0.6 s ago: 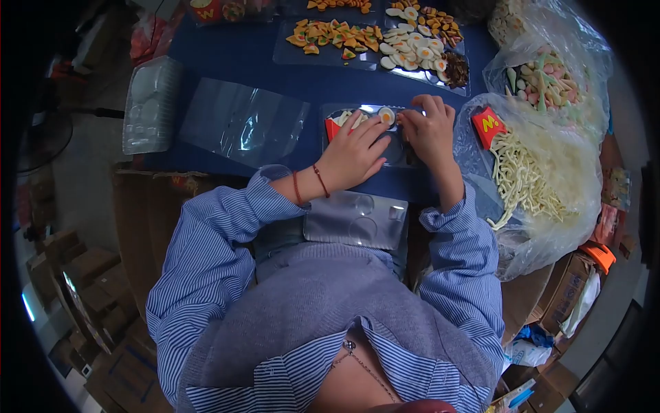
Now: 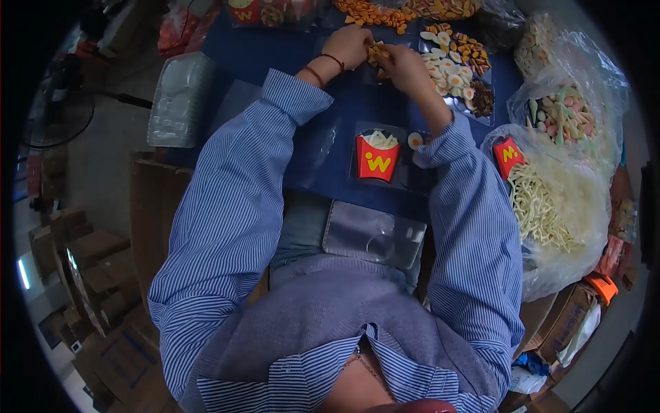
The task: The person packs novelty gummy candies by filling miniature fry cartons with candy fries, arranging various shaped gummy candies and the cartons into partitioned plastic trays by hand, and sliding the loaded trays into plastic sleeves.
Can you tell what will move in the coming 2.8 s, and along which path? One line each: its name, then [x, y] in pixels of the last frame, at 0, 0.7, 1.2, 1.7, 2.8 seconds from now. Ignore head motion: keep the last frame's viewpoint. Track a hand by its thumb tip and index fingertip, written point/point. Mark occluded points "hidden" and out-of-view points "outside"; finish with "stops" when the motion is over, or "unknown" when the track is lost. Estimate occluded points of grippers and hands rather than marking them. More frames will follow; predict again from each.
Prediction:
pizza slice gummy: [372, 50] [404, 174] [410, 182] stops
pizza slice gummy: [382, 54] [410, 180] hidden hidden hidden
left hand: [368, 46]/[370, 42] [395, 172]/[397, 168] [400, 179]/[403, 172] [405, 180]/[401, 172] [390, 191]/[401, 184]
right hand: [380, 61]/[380, 53] [420, 183]/[423, 180] [465, 107]/[464, 102] [393, 65]/[399, 59] [428, 112]/[424, 106]

